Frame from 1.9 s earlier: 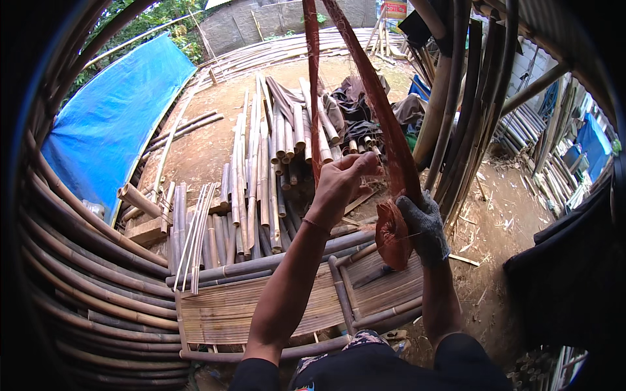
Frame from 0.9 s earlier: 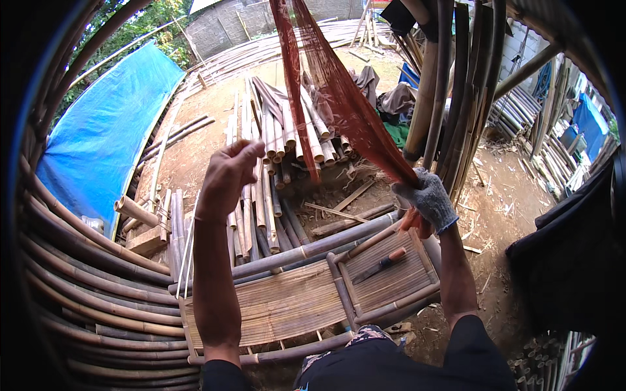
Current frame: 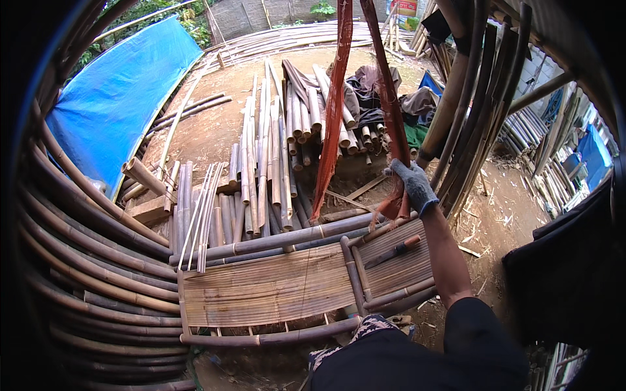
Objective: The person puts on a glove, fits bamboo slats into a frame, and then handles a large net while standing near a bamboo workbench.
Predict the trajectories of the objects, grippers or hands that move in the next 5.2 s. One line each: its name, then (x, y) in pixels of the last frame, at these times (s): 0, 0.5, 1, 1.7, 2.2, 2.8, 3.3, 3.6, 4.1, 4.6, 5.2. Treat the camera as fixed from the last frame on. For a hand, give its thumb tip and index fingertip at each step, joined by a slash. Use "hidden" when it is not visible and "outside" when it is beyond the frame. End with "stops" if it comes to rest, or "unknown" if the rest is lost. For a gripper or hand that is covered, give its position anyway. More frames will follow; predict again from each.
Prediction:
long reddish-orange net: (389, 103) (405, 106) (417, 111) (418, 105) (415, 101) (412, 100) (422, 97) (428, 97) (412, 94) (399, 96) (365, 105)
left hand: (264, 390)/outside (245, 332)/(237, 328) (369, 108)/(360, 108) (327, 199)/(335, 207) (394, 109)/(400, 115) (378, 98)/(378, 98) (338, 72)/(346, 82) (345, 64)/(359, 73) (363, 133)/(363, 156) (271, 367)/(277, 374) (189, 322)/(186, 327)
right hand: (395, 160)/(392, 162) (406, 169)/(403, 170) (426, 173)/(421, 178) (430, 173)/(425, 179) (428, 174)/(422, 180) (430, 173)/(425, 179) (447, 171)/(443, 175) (454, 170)/(448, 173) (434, 170)/(432, 176) (417, 152)/(415, 157) (375, 149)/(368, 151)

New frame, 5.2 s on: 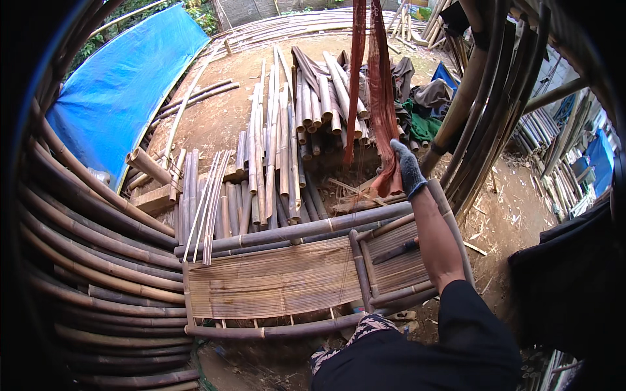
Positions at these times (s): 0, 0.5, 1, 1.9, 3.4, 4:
long reddish-orange net: (381, 98) (352, 94) (374, 104) (396, 97) (377, 64) (387, 53)
left hand: (194, 318)/(191, 322) (217, 344)/(209, 345) (282, 281)/(283, 261) (283, 374)/(279, 376) (477, 249)/(469, 248) (462, 96)/(455, 93)
right hand: (391, 146)/(383, 146) (365, 126)/(343, 137) (366, 153)/(362, 162) (398, 154)/(394, 162) (366, 192)/(365, 190) (372, 171)/(371, 170)

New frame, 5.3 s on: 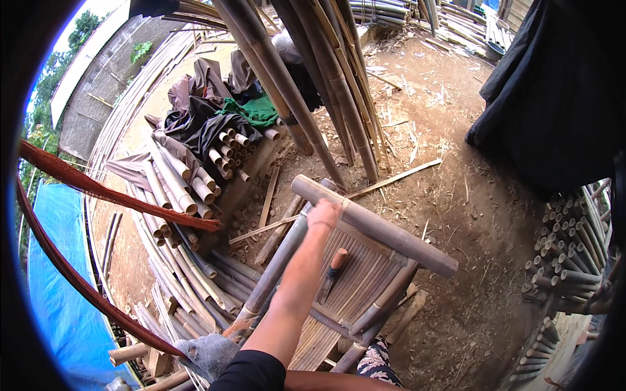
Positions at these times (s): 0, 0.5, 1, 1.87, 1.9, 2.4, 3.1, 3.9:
long reddish-orange net: (83, 288) (87, 279) (99, 211) (76, 268) (76, 270) (82, 263) (68, 219) (79, 260)
left hand: (339, 205)/(332, 207) (348, 229)/(345, 217) (172, 327)/(133, 297) (128, 355)/(129, 343) (125, 354)/(126, 341) (112, 342)/(121, 335) unknown
right hand: (183, 358)/(183, 352) (183, 343)/(183, 337) (202, 280)/(195, 290) (122, 359)/(127, 347) (122, 361)/(127, 349) (124, 356)/(132, 346) (105, 295)/(111, 289) (129, 348)/(135, 336)

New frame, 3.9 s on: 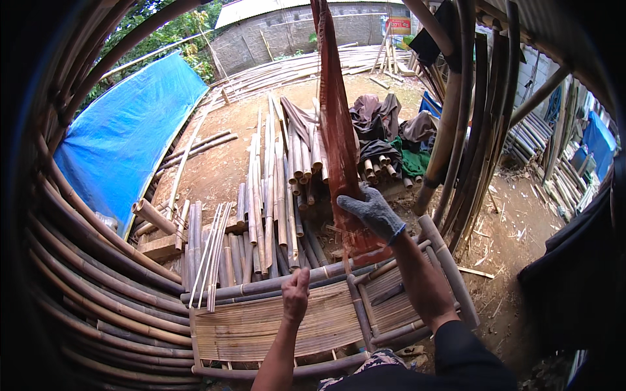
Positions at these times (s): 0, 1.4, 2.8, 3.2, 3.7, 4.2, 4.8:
long reddish-orange net: (338, 132) (341, 133) (334, 100) (333, 113) (336, 117) (356, 129) (345, 131)
left hand: (304, 271)/(306, 288) outside (375, 145)/(363, 144) (382, 185)/(372, 181) (344, 137)/(337, 135) (359, 181)/(357, 176) (334, 186)/(337, 187)
right hand: (342, 198)/(341, 198) (343, 176)/(342, 176) (534, 236)/(535, 238) (474, 284)/(478, 272) (451, 312)/(456, 302) (367, 195)/(362, 188) (362, 203)/(354, 198)

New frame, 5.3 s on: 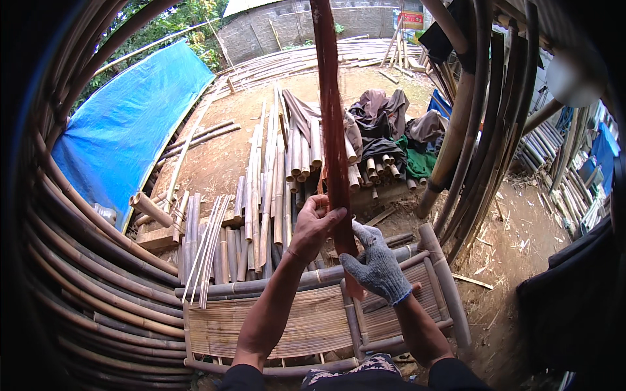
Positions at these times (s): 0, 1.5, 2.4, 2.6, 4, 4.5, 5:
long reddish-orange net: (335, 137) (345, 159) (340, 165) (341, 163) (327, 137) (268, 149) (251, 147)
left hand: (340, 205)/(335, 206) (311, 230)/(320, 227) (277, 231)/(284, 241) (277, 231)/(288, 243) (163, 322)/(171, 334) (248, 365)/(254, 365) outside
right hand: (346, 258)/(355, 222) (349, 231)/(347, 239) (358, 219)/(363, 229) (353, 220)/(360, 229) (360, 201)/(361, 208) (280, 292)/(272, 283) (339, 142)/(345, 115)

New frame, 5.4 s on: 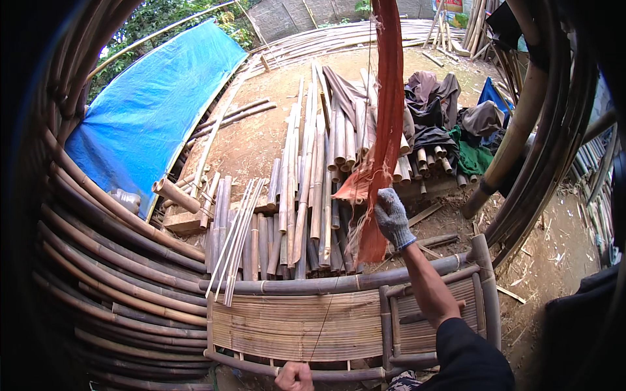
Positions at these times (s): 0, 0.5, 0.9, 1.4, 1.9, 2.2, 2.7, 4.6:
long reddish-orange net: (388, 127) (369, 156) (429, 209) (434, 171) (430, 172) (425, 168) (402, 173) (419, 265)
left hand: (302, 368)/(302, 372) (306, 374)/(308, 382) outside (405, 352)/(408, 347) (405, 353)/(406, 348) (429, 340)/(419, 338) (377, 336)/(367, 336) outside
right hand: (377, 199)/(376, 191) (394, 230)/(391, 212) (421, 340)/(469, 298) (453, 357)/(444, 319) (489, 296)/(467, 303) (513, 274)/(495, 274) (497, 294)/(484, 290) (414, 357)/(411, 356)

